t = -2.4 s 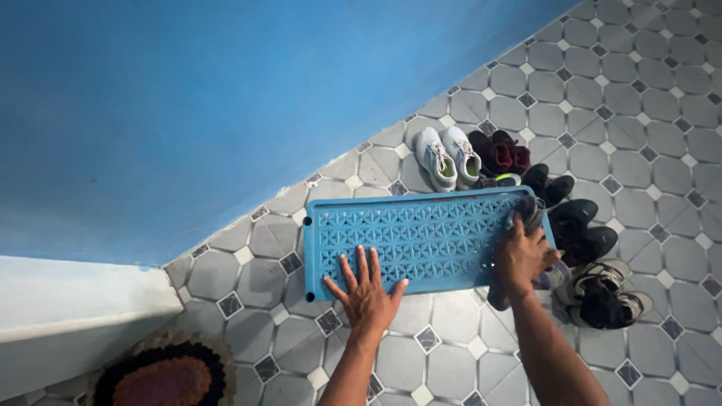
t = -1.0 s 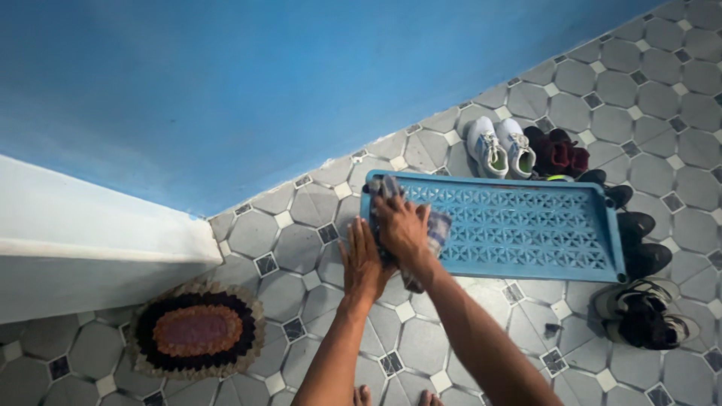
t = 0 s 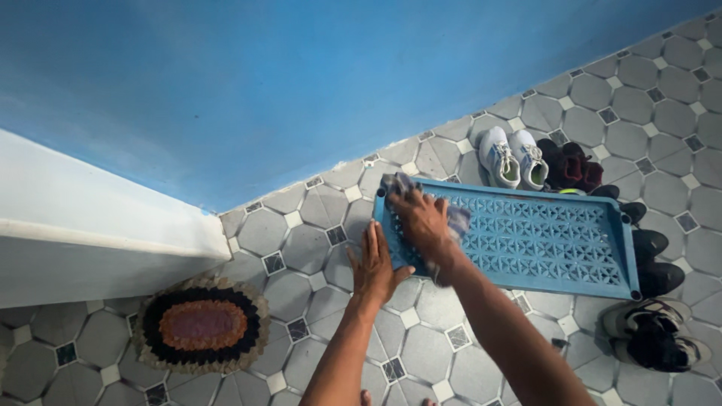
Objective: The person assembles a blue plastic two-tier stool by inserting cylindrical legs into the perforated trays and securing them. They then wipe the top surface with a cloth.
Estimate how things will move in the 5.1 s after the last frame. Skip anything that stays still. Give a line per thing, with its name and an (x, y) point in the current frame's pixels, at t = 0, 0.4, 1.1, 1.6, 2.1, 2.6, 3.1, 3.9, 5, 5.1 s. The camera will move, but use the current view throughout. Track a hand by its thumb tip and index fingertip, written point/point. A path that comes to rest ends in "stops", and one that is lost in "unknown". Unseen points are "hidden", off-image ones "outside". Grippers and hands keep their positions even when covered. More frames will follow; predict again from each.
plaid cleaning cloth: (434, 219) (433, 221) (433, 224) (461, 233) (457, 240) (455, 227) (456, 224) (441, 224) (490, 257) (533, 263)
left hand: (414, 271)/(375, 225) (412, 268)/(375, 223) (408, 268)/(373, 221) (410, 266)/(374, 221) (411, 268)/(374, 223) (415, 267)/(374, 223) (412, 265)/(371, 222) (410, 269)/(373, 225) (403, 263)/(369, 222) (402, 263)/(368, 222)
right hand: (406, 217)/(387, 198) (407, 206)/(398, 185) (407, 205)/(411, 182) (440, 206)/(460, 191) (446, 190)/(446, 183) (414, 202)/(409, 185) (418, 204)/(414, 183) (399, 214)/(384, 195) (448, 266)/(443, 246) (493, 258)/(488, 234)

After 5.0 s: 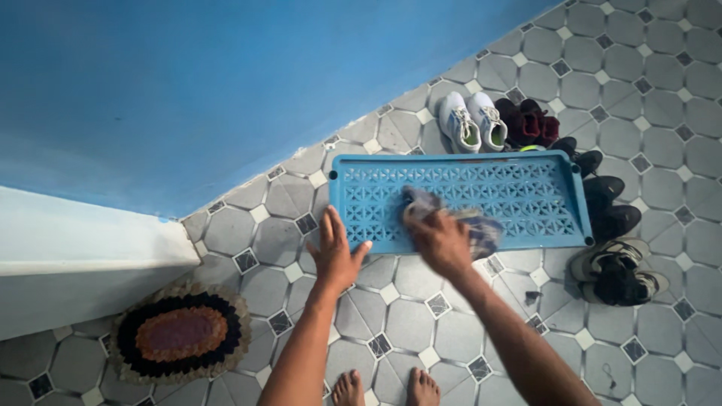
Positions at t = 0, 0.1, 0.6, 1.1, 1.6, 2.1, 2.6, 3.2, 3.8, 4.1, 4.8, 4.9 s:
plaid cleaning cloth: (453, 223) (495, 222) (484, 229) (376, 240) (359, 244) (351, 255) (355, 236) (400, 228) (530, 242) (550, 251) (521, 264) (514, 270)
left hand: (370, 244)/(329, 210) (369, 244)/(329, 209) (361, 237)/(328, 208) (333, 245)/(333, 209) (328, 242)/(333, 215) (328, 240)/(334, 229) (338, 244)/(337, 233) (336, 245)/(332, 211) (331, 241)/(326, 231) (331, 237)/(323, 230) (340, 246)/(339, 233) (346, 263)/(341, 251)
right hand: (415, 239)/(407, 221) (457, 224)/(449, 201) (450, 230)/(455, 206) (358, 266)/(350, 245) (345, 265)/(339, 242) (338, 235)/(328, 214) (342, 212)/(326, 191) (394, 235)/(384, 216) (545, 221)/(542, 202) (590, 234)/(595, 219) (564, 245)/(563, 243) (549, 250)/(547, 249)

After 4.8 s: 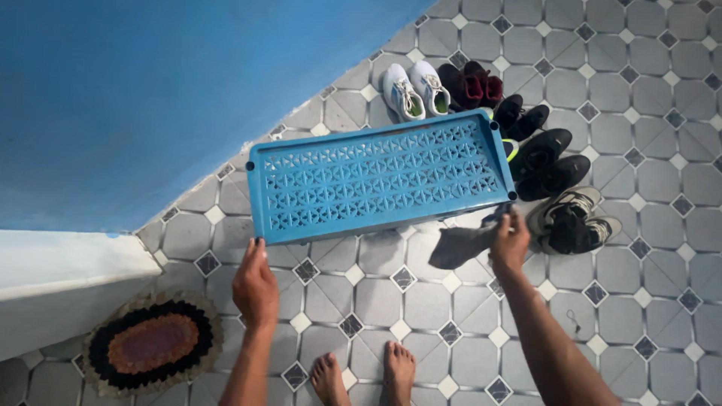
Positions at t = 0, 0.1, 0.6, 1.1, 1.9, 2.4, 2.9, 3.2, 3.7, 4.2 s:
blue plastic perforated rack: (379, 178) (378, 181) (383, 178) (372, 180) (239, 164) (178, 135) (165, 113) (165, 110) (164, 99) (152, 98)
plaid cleaning cloth: (466, 241) (460, 249) (474, 233) (473, 226) (367, 187) (324, 150) (310, 128) (309, 124) (305, 108) (302, 125)
left hand: (262, 253)/(261, 238) (274, 268)/(270, 256) (273, 226)/(267, 230) (259, 238)/(260, 236) (129, 258)/(139, 260) (65, 239)/(80, 244) (50, 212)/(60, 210) (53, 206)/(65, 207) (55, 201)/(69, 201) (52, 200)/(50, 214)
right hand: (505, 219)/(505, 216) (491, 225)/(491, 224) (515, 190)/(510, 194) (508, 189)/(495, 186) (382, 135)/(374, 133) (334, 99)/(332, 107) (318, 69)/(315, 74) (315, 65)/(311, 69) (310, 52)/(299, 59) (304, 75)/(316, 79)

